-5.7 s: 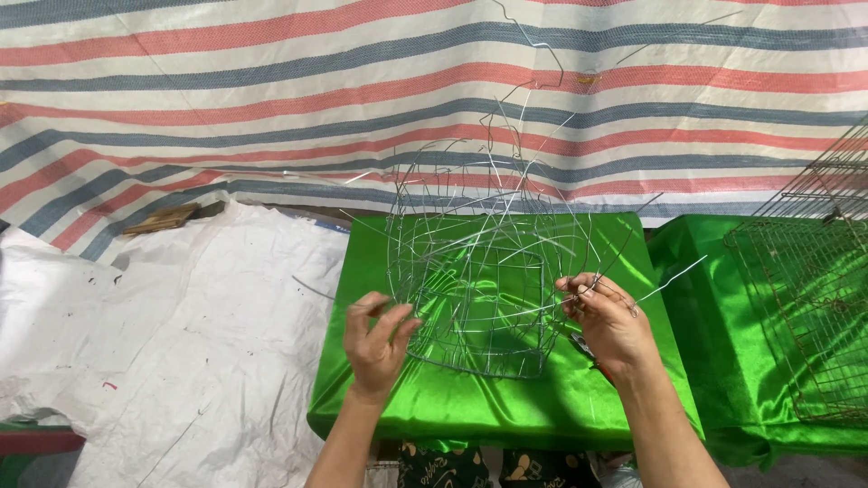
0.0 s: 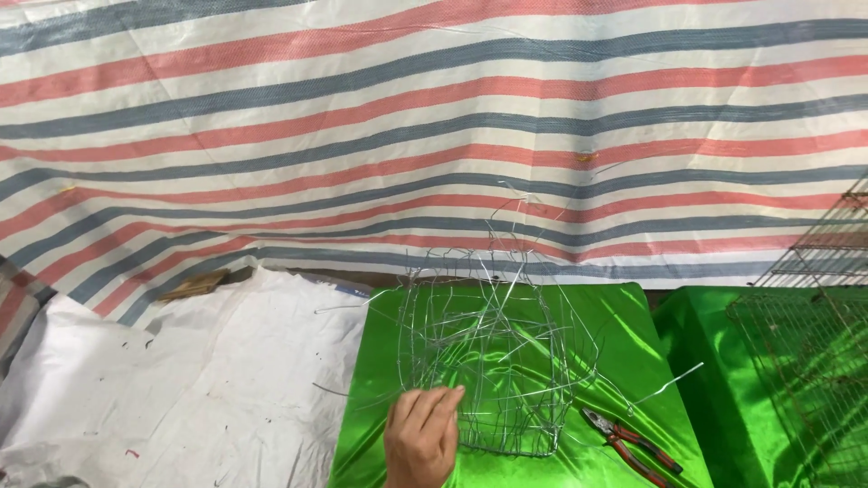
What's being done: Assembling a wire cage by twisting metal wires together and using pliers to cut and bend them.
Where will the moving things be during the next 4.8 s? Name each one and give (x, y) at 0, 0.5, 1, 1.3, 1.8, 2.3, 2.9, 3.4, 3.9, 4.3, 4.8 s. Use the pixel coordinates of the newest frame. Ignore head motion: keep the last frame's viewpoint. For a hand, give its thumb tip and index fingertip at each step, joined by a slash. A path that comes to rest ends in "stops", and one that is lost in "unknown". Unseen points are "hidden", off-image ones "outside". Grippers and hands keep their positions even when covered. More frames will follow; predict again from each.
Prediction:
left hand: (455, 408)/(456, 387) (437, 415)/(446, 393) (428, 395)/(426, 370) (436, 388)/(430, 362) (445, 389)/(449, 377) (443, 390)/(454, 382) (450, 411)/(440, 377) (449, 410)/(440, 392) (446, 408)/(442, 413) (450, 413)/(447, 414) (462, 417)/(458, 419)

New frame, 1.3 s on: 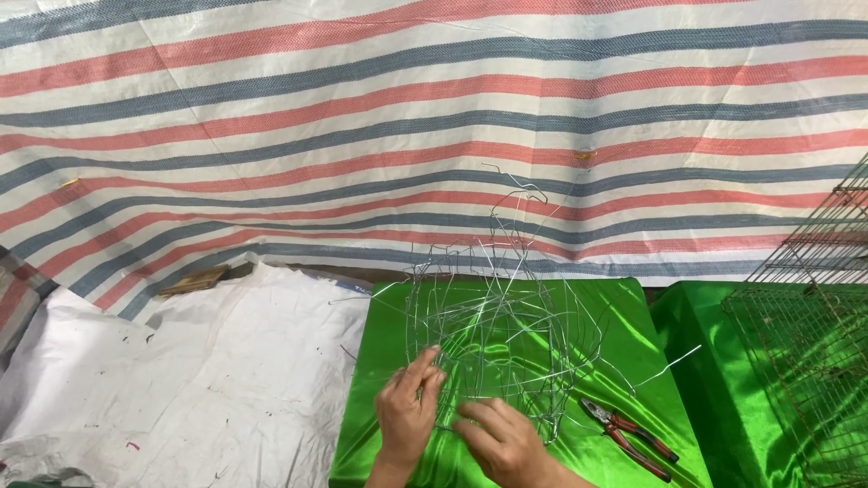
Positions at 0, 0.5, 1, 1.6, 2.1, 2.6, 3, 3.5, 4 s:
left hand: (439, 375)/(432, 349) (447, 375)/(451, 364) (445, 375)/(456, 368) (452, 397)/(443, 363) (450, 396)/(442, 379) (448, 393)/(444, 398) (452, 398)/(449, 399) (463, 402)/(459, 404) (454, 398)/(452, 408)
right hand: (458, 426)/(455, 417) (440, 414)/(444, 393) (449, 393)/(449, 387) (456, 391)/(445, 387) (453, 389)/(446, 387) (469, 402)/(469, 380) (472, 396)/(461, 391) (477, 396)/(475, 391) (483, 387)/(459, 382)

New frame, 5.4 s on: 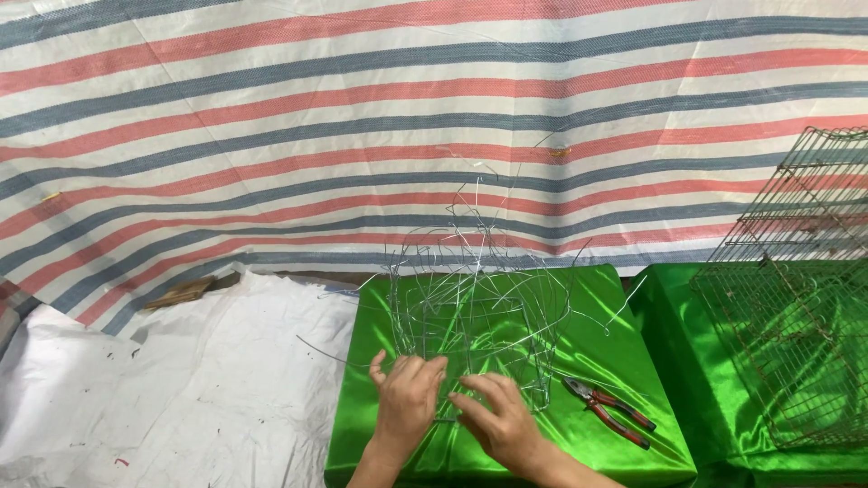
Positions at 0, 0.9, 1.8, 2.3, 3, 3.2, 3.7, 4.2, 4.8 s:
red-handled pliers: (604, 407) (604, 407) (604, 407) (604, 407) (604, 407) (604, 407) (597, 403) (649, 447) (501, 438)
left hand: (443, 376)/(445, 363) (458, 386)/(460, 372) (458, 381)/(447, 380) (457, 376)/(442, 385) (457, 374)/(450, 380) (453, 369)/(454, 362) (454, 353)/(454, 345) (457, 352)/(454, 355) (457, 356)/(454, 363)
right hand: (456, 411)/(454, 390) (484, 379)/(471, 401) (445, 394)/(440, 376) (441, 373)/(443, 374) (449, 365)/(452, 355) (482, 411)/(484, 396) (594, 418)/(608, 412) (656, 444)/(637, 443) (519, 487)/(504, 468)

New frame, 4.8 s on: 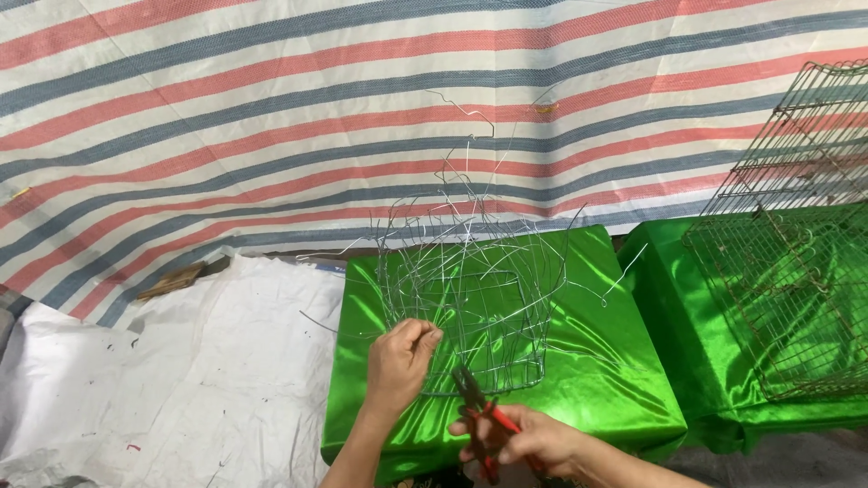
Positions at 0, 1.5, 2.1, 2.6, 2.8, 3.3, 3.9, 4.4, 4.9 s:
red-handled pliers: (484, 413) (480, 407) (474, 389) (474, 375) (470, 374) (466, 370) (468, 368) (469, 367) (465, 374)
left hand: (438, 333)/(436, 340) (435, 337)/(437, 336) (431, 343)/(435, 342) (431, 344)/(439, 347) (430, 343)/(440, 346) (437, 347)/(448, 354) (431, 346)/(443, 353) (424, 338)/(439, 340) (422, 336)/(433, 340)
right hand: (504, 460)/(488, 442) (495, 458)/(473, 436) (495, 439)/(461, 399) (501, 415)/(470, 399) (497, 415)/(469, 399) (491, 411)/(470, 399) (495, 405)/(467, 369) (491, 398)/(480, 393) (480, 411)/(474, 405)

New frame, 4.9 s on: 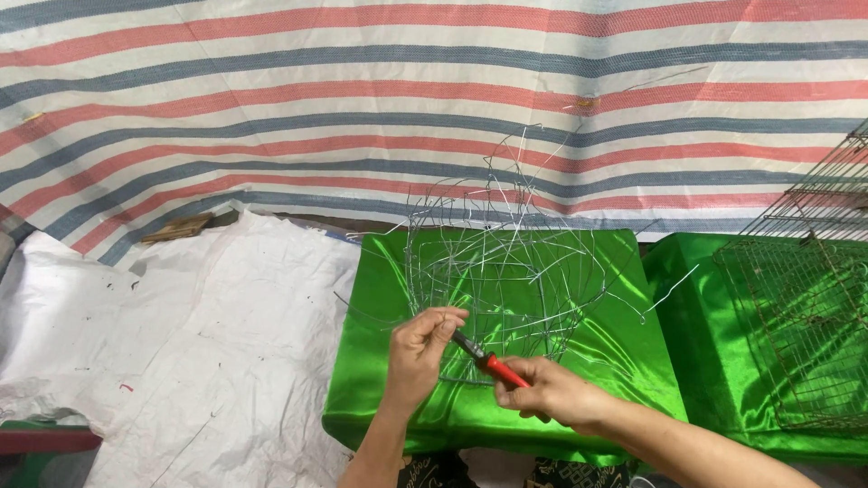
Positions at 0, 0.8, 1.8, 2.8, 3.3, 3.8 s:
red-handled pliers: (494, 365) (506, 331) (487, 331) (511, 353) (499, 342) (500, 345)
left hand: (452, 320)/(462, 325) (452, 320)/(463, 323) (453, 312)/(465, 319) (453, 337)/(455, 299) (455, 345)/(450, 299) (454, 344)/(455, 307)
right hand: (501, 403)/(493, 396) (530, 342)/(494, 311) (520, 326)/(501, 308) (532, 370)/(535, 356) (514, 362)/(522, 354) (509, 366)/(523, 361)

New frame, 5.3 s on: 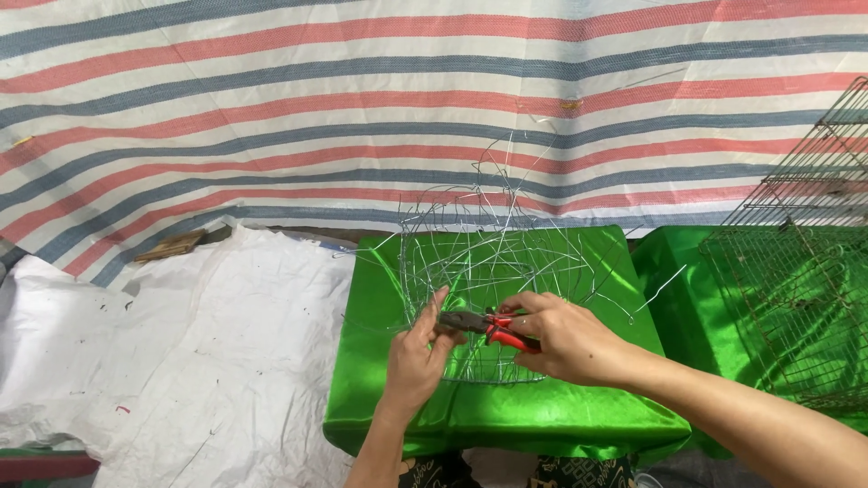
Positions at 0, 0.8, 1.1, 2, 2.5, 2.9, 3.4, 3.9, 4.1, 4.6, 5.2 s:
unfinished silver wire cage: (486, 286) (487, 288) (488, 287) (486, 289) (486, 296) (480, 299) (477, 296) (476, 297) (473, 299) (476, 304) (470, 306)
red-handled pliers: (494, 327) (491, 317) (497, 320) (497, 332) (500, 329) (483, 299) (470, 298) (471, 300) (469, 299) (482, 321) (476, 322)
left hand: (452, 330)/(440, 288) (455, 331)/(430, 281) (458, 335)/(439, 288) (477, 352)/(393, 278) (486, 368)/(420, 285) (430, 374)/(422, 350) (434, 352)/(437, 342) (428, 334)/(437, 339) stops
right hand: (519, 360)/(511, 347) (509, 333)/(512, 328) (518, 354)/(523, 346) (525, 369)/(521, 353) (524, 361)/(521, 355) (506, 328)/(503, 322) (489, 322)/(487, 322) (485, 325)/(485, 320) (484, 325)/(490, 322) (497, 350)/(501, 340) (494, 349)/(506, 345)

